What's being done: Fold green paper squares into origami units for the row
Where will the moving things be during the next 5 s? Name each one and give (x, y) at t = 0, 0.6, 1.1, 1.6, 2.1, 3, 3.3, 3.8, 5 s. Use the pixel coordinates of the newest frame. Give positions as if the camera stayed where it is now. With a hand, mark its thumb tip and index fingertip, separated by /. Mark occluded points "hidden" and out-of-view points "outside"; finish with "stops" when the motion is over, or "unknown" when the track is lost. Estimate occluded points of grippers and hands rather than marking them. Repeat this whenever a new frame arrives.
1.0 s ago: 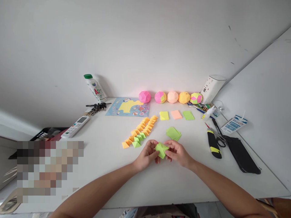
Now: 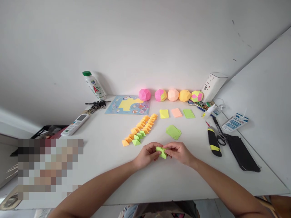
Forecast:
left hand: (162, 152)/(162, 148) (162, 152)/(163, 149) (162, 153)/(163, 147) (162, 152)/(162, 148) (163, 151)/(165, 152) (162, 150)/(163, 156) (161, 151)/(162, 156) (160, 149)/(157, 157) (161, 145)/(162, 154)
right hand: (165, 151)/(162, 149) (165, 152)/(162, 149) (165, 152)/(162, 148) (164, 155)/(161, 150) (165, 152)/(162, 152) (164, 151)/(164, 153) (164, 151)/(166, 154) (168, 147)/(171, 150) (167, 154)/(163, 157)

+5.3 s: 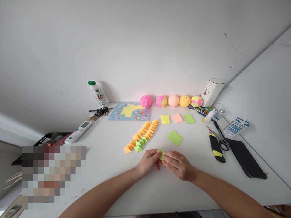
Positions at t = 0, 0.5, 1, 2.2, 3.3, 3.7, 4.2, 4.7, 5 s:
left hand: (163, 151)/(162, 159) (163, 151)/(162, 159) (161, 150)/(162, 157) (161, 151)/(163, 159) (163, 152)/(161, 161) (164, 154)/(161, 163) (164, 154)/(165, 161) (165, 158)/(169, 157) (166, 159)/(170, 158)
right hand: (166, 163)/(162, 165) (165, 163)/(163, 165) (165, 163)/(166, 160) (168, 162)/(165, 161) (164, 164)/(161, 165) (164, 163)/(161, 165) (165, 160)/(162, 165) (165, 156)/(166, 158) (165, 156)/(167, 158)

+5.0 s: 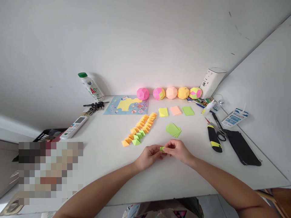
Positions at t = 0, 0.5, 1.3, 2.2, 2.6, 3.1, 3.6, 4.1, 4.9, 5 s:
left hand: (164, 151)/(168, 150) (164, 151)/(167, 151) (163, 149)/(161, 154) (161, 147)/(158, 152) (160, 146)/(158, 151) (160, 144)/(160, 151) (161, 148)/(166, 146) (162, 152)/(165, 142) stops
right hand: (163, 148)/(165, 149) (162, 148)/(165, 148) (163, 148)/(165, 151) (164, 150)/(167, 153) (166, 148)/(166, 148) (166, 150)/(164, 153) (165, 151)/(161, 154) (163, 150)/(163, 151) (165, 153)/(165, 144) (165, 153)/(164, 144)

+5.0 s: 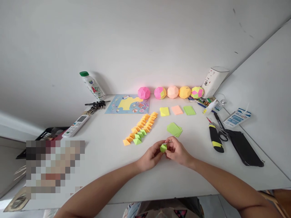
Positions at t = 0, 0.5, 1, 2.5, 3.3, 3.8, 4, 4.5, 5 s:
left hand: (164, 153)/(167, 142) (163, 152)/(168, 143) (164, 152)/(166, 144) (163, 148)/(162, 151) (164, 151)/(162, 157) (164, 151)/(162, 156) (165, 152)/(161, 158) (164, 154)/(162, 158) (161, 145)/(160, 156)
right hand: (166, 152)/(166, 144) (167, 152)/(165, 145) (166, 147)/(165, 144) (166, 151)/(163, 153) (165, 150)/(166, 151) (165, 151)/(167, 145) (166, 152)/(167, 143) (166, 153)/(166, 144) (169, 149)/(162, 149)

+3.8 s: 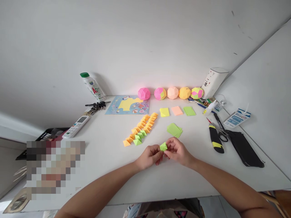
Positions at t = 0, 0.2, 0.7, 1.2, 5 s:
green origami paper: (164, 147) (164, 148) (164, 149) (164, 149) (134, 146)
left hand: (164, 152)/(162, 157) (165, 153)/(162, 159) (165, 154)/(162, 158) (161, 146)/(160, 157) unknown
right hand: (165, 151)/(167, 146) (166, 152)/(167, 144) (166, 153)/(166, 144) (169, 149)/(163, 150) (136, 146)/(136, 147)

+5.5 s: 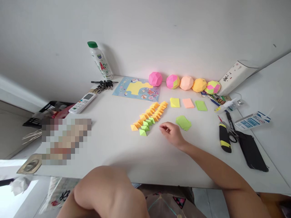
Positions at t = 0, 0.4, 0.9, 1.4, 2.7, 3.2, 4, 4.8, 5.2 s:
green paper square: (184, 122) (182, 122) (185, 125) (178, 132) (176, 137) (181, 141) (182, 141) (178, 140) (178, 139)
left hand: (128, 198)/(123, 191) (188, 182)/(187, 187) (178, 153)/(183, 155) (172, 130)/(179, 133) (177, 137)/(175, 139) (179, 143)/(178, 146) (178, 139)/(177, 137) (177, 139)/(175, 144) (178, 141)/(173, 146)
right hand: (162, 127)/(160, 128) (182, 127)/(182, 124) (187, 129)/(185, 128) (183, 136)/(177, 134) (180, 141)/(180, 143) (184, 135)/(184, 141) (184, 141)/(183, 145) (179, 146)/(179, 145) (179, 140)/(178, 143)

